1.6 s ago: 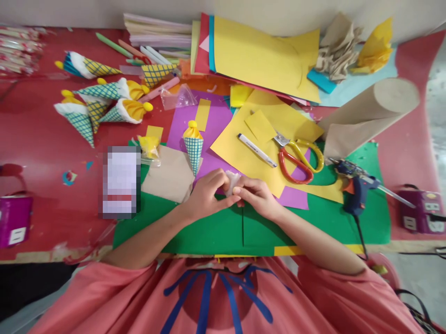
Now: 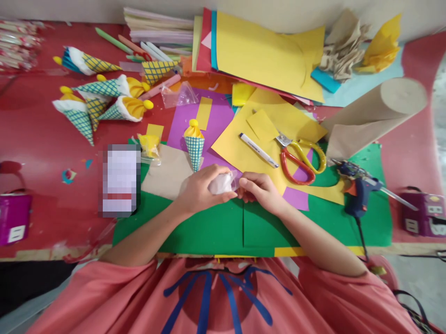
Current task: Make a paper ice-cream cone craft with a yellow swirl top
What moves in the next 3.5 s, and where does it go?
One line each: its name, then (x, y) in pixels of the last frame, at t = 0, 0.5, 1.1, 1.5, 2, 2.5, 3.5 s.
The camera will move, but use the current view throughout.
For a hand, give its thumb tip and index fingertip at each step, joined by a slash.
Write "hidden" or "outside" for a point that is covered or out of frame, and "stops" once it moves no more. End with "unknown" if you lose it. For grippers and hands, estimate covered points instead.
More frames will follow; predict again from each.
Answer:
white clay in a clear plastic packet: (222, 185) (220, 180) (228, 186) (228, 187) (233, 190) (230, 185) (230, 178)
left hand: (236, 194)/(229, 173) (228, 180)/(223, 181) (239, 196)/(231, 180) (237, 195)/(232, 185) (240, 205)/(236, 184) (234, 191)/(230, 180) (232, 190)/(231, 163)
right hand: (237, 179)/(242, 194) (240, 175)/(239, 186) (240, 178)/(242, 184) (237, 183)/(234, 181) (242, 178)/(241, 180) (244, 175)/(242, 180) (247, 169)/(249, 175)

